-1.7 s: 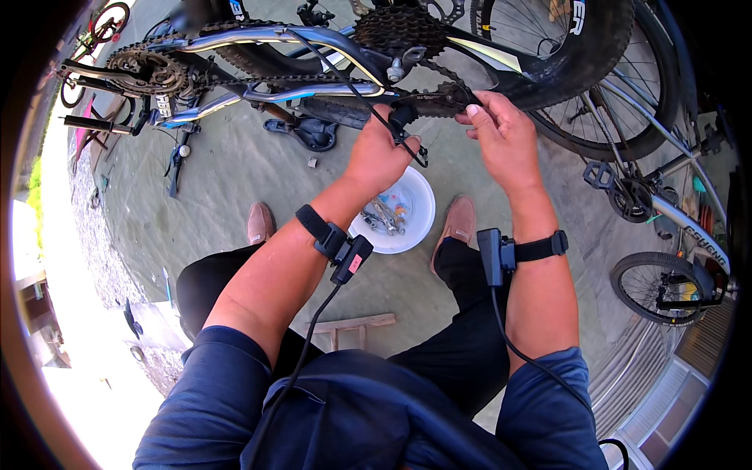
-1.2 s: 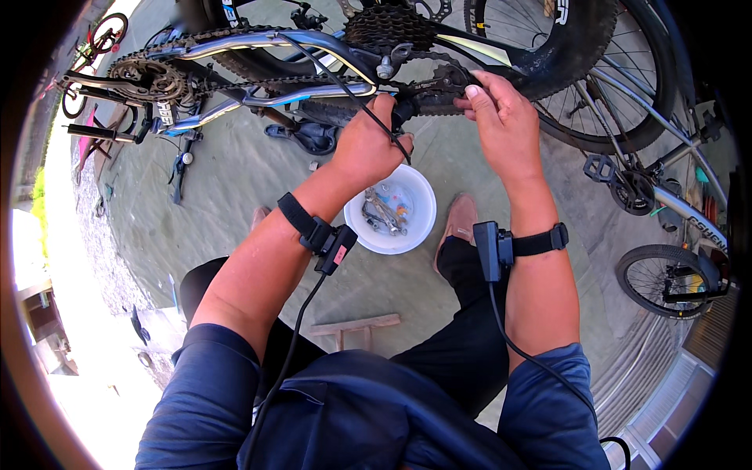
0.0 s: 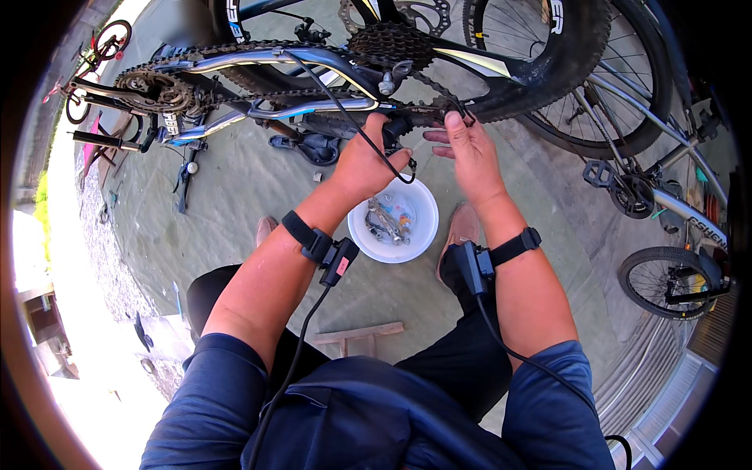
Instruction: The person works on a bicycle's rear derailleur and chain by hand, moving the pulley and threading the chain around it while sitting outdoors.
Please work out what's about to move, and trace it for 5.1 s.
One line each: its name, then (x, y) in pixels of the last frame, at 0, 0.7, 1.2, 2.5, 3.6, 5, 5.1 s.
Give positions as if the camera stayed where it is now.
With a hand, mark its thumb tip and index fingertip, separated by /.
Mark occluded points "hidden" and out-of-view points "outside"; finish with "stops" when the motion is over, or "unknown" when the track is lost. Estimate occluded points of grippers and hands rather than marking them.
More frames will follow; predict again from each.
black rear derailleur: (402, 125) (411, 160) (427, 140) (451, 119) (442, 114) (427, 130) (428, 130)
bicycle chain: (435, 89) (408, 94) (404, 88) (410, 82) stops
left hand: (406, 153)/(387, 125) (421, 171)/(415, 165) (433, 148)/(452, 154) (371, 153)/(359, 156) (393, 189)/(384, 181) (414, 118)/(403, 103) (412, 118)/(401, 103)
right hand: (448, 117)/(436, 121) (397, 118)/(414, 120) (394, 112)/(416, 116) (445, 129)/(458, 118) (436, 124)/(456, 109) (427, 134)/(432, 137) (427, 134)/(432, 137)

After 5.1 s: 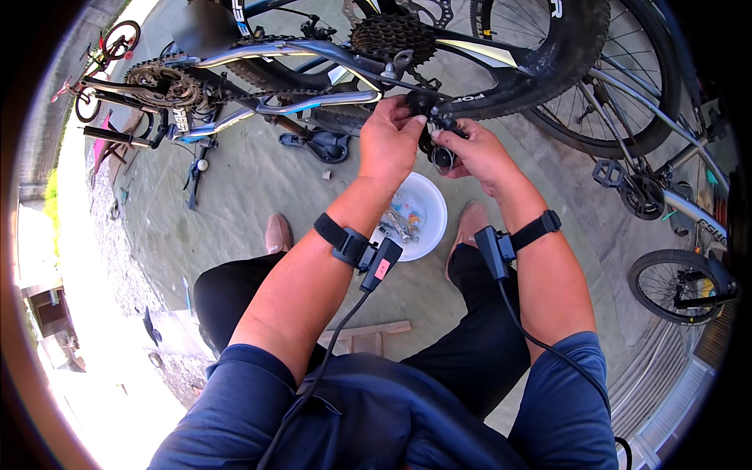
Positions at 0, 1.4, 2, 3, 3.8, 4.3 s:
black rear derailleur: (435, 127) (426, 125) (430, 127) (434, 136) (368, 134) (368, 134)
bicycle chain: (416, 78) (379, 123) (374, 123) (310, 117) stops
left hand: (420, 115)/(409, 101) (393, 135)/(401, 136) (393, 128)/(394, 128) (426, 122)/(432, 133) (287, 172)/(297, 165) (258, 181)/(276, 179)
right hand: (435, 131)/(440, 134) (426, 123)/(427, 122) (434, 126)/(439, 124) (437, 150)/(450, 149) (380, 293)/(385, 295) (383, 368)/(397, 381)

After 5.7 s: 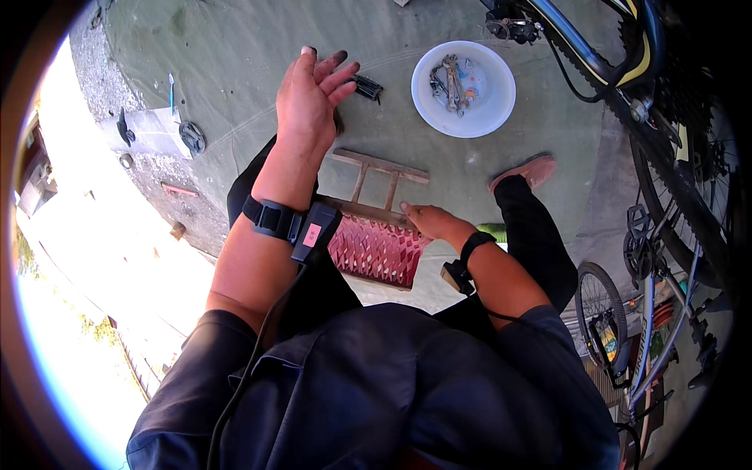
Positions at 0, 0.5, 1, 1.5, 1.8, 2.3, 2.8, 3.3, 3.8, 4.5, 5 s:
black rear derailleur: (512, 26) (512, 26) (512, 26) (512, 26) (512, 26) (512, 26) (512, 26) (495, 10) (503, 6) (590, 88) (604, 110)
bicycle chain: outside outside outside outside outside outside outside outside outside (568, 36) (581, 49)
wooden folding stool with red woven seat: (371, 229) (418, 233) (446, 239) (451, 218) (447, 201) (451, 187) stops
left hand: (307, 50)/(323, 52) (328, 66)/(335, 68) (362, 67)/(372, 70) (377, 26)/(398, 25) (361, 31)/(395, 19) (476, 117)/(473, 96) (522, 64)/(469, 41) (520, 14)/(477, 2) (524, 10)/outside (593, 84)/(536, 34) (609, 96)/(589, 73)
right hand: (401, 205)/(406, 219) (441, 211)/(459, 228) (467, 224)/(481, 235) (472, 225)/(480, 230) (472, 180)/(471, 183) (532, 212)/(502, 177) (600, 93)/(588, 66) (612, 112)/(608, 83) (609, 121)/(606, 91) (593, 103)/(597, 71) (614, 99)/(587, 83)

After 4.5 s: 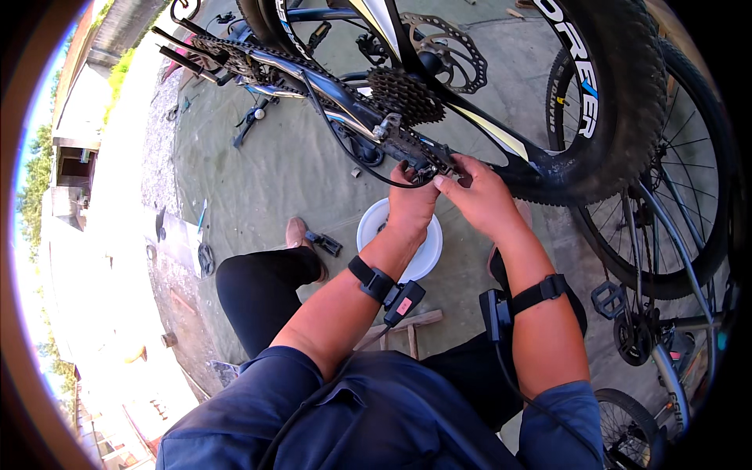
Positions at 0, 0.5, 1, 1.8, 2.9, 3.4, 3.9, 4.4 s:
black rear derailleur: (425, 167) (435, 173) (449, 171) (449, 173) (433, 158) (432, 157) (443, 167) (433, 161)
bicycle chain: (432, 149) (448, 154) (424, 135) (418, 128) (374, 118) (373, 118) (393, 124) (379, 121)
left hand: (448, 170)/(411, 161) (453, 166)/(442, 163) (449, 171)/(448, 169) (435, 175)/(441, 175) (410, 149)/(408, 138) (414, 146)/(405, 133) (421, 148)/(414, 139) (413, 148)/(406, 139)
right hand: (442, 181)/(452, 159) (463, 168)/(447, 173) (467, 155)/(445, 168) (456, 149)/(443, 167) (441, 149)/(437, 176) (439, 150)/(436, 178) (463, 147)/(437, 177) (450, 150)/(430, 177)

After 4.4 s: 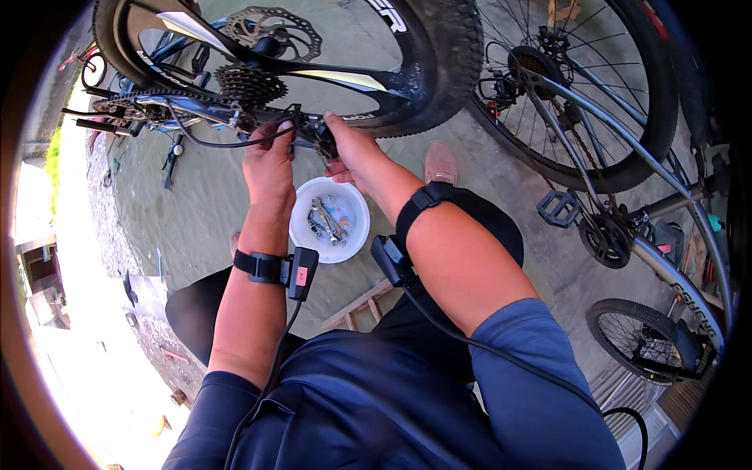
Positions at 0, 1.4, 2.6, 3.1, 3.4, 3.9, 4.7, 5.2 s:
left hand: (289, 125)/(284, 119) (291, 125)/(288, 120) (292, 124)/(287, 119) (293, 126)/(287, 121) (294, 125)/(288, 119) (285, 121)/(282, 119) (301, 109)/(305, 121) (291, 114)/(299, 124)

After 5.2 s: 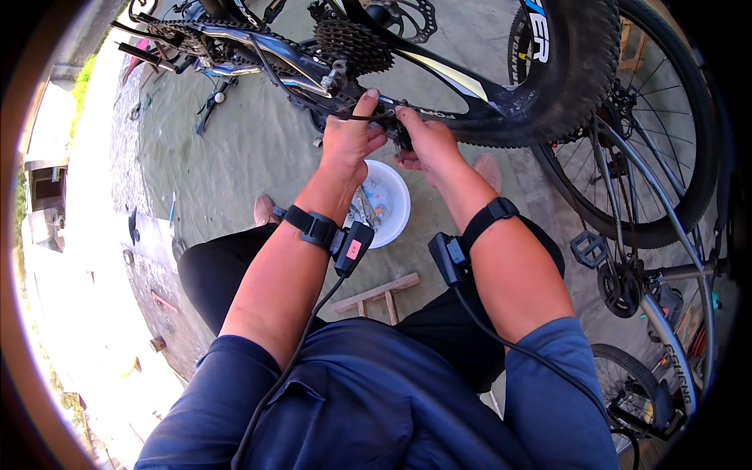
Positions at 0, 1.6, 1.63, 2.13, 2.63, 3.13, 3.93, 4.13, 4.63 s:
black rear derailleur: (390, 125) (403, 135) (403, 135) (406, 135) (406, 136) (403, 132) (389, 125) (388, 136) (381, 133)
bicycle chain: (357, 92) (391, 106) (391, 106) (391, 105) (391, 105) (375, 94) (381, 92) (390, 95) (400, 100)
left hand: (374, 91)/(373, 103) (382, 98)/(368, 105) (380, 97)/(368, 104) (372, 89)/(367, 95) (373, 90)/(367, 93) (385, 98)/(373, 95) (378, 127)/(374, 106) (374, 122)/(380, 130) (386, 124)/(378, 128)
right hand: (399, 109)/(398, 136) (419, 121)/(407, 135) (421, 121)/(408, 135) (426, 128)/(410, 128) (424, 135)/(408, 126) (423, 129)/(407, 125) (404, 127)/(391, 118) (401, 129)/(389, 131) (391, 130)/(394, 133)

